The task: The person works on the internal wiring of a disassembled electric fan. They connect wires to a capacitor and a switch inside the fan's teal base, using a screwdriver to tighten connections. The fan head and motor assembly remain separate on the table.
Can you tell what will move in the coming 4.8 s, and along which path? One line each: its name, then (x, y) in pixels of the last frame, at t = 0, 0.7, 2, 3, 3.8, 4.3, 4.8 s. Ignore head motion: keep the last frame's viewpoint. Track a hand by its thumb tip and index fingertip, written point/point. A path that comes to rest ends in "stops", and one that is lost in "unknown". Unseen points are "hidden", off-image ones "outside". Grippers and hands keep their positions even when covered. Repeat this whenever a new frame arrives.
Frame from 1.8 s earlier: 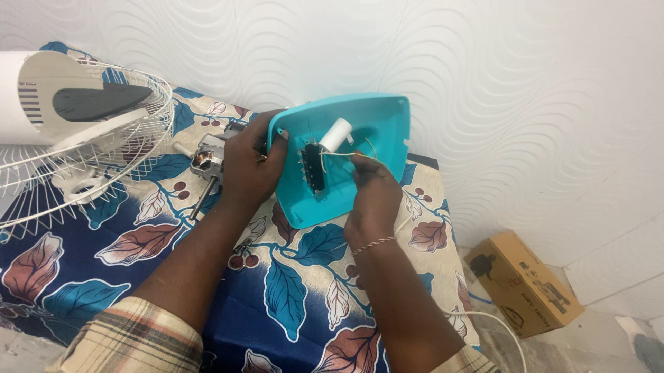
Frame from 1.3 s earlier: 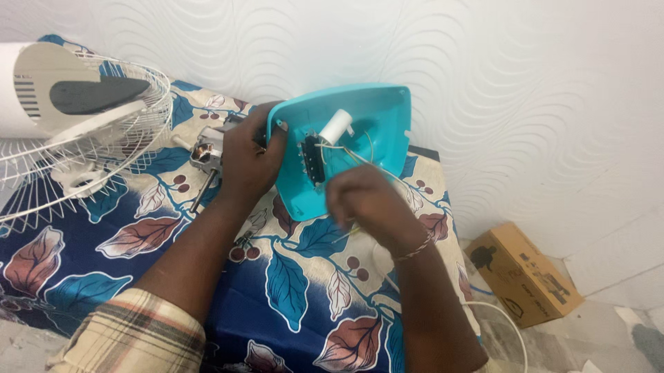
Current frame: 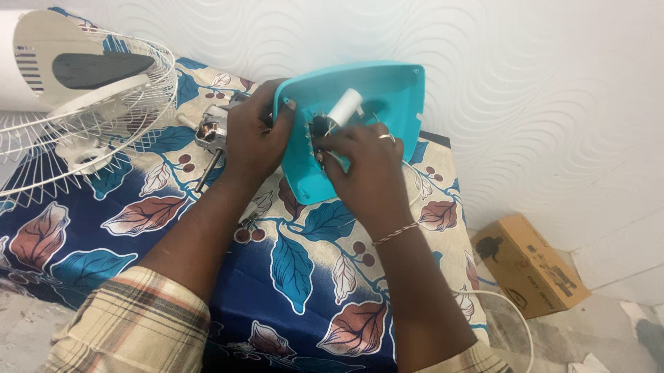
thin white electrical wires: hidden (342, 139) (345, 122) hidden hidden hidden (349, 143)
left hand: (290, 101)/(295, 87) (292, 101)/(295, 87) (310, 120)/(300, 80) (309, 123)/(299, 87) (309, 125)/(299, 87) (307, 131)/(296, 88) (321, 127)/(315, 131)
right hand: (319, 154)/(314, 144) (357, 145)/(359, 132) (344, 134)/(339, 133) (339, 125)/(342, 116) (334, 136)/(348, 97) stops

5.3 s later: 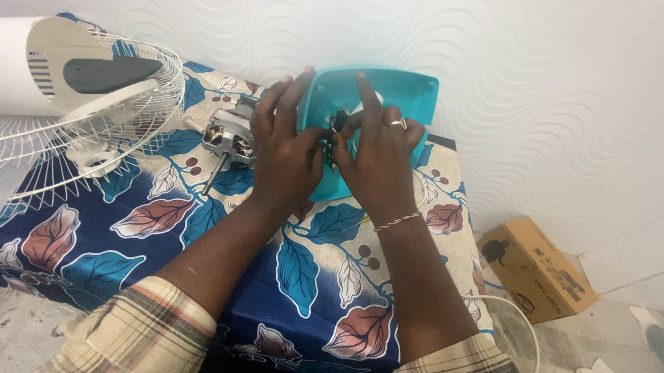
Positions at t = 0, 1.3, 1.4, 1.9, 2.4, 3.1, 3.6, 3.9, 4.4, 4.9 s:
left hand: (318, 137)/(321, 138) (314, 154)/(346, 135) (314, 154)/(346, 132) (315, 154)/(349, 134) (319, 157)/(346, 137) (326, 145)/(328, 145) (322, 143)/(330, 143) (325, 141)/(332, 140) stops
right hand: (339, 138)/(361, 81) (346, 132)/(388, 68) (346, 134)/(386, 69) (345, 138)/(378, 80) (341, 135)/(375, 81) (344, 141)/(366, 89) (345, 146)/(358, 101) (343, 144)/(353, 104) (343, 143)/(354, 111) (340, 143)/(350, 108)

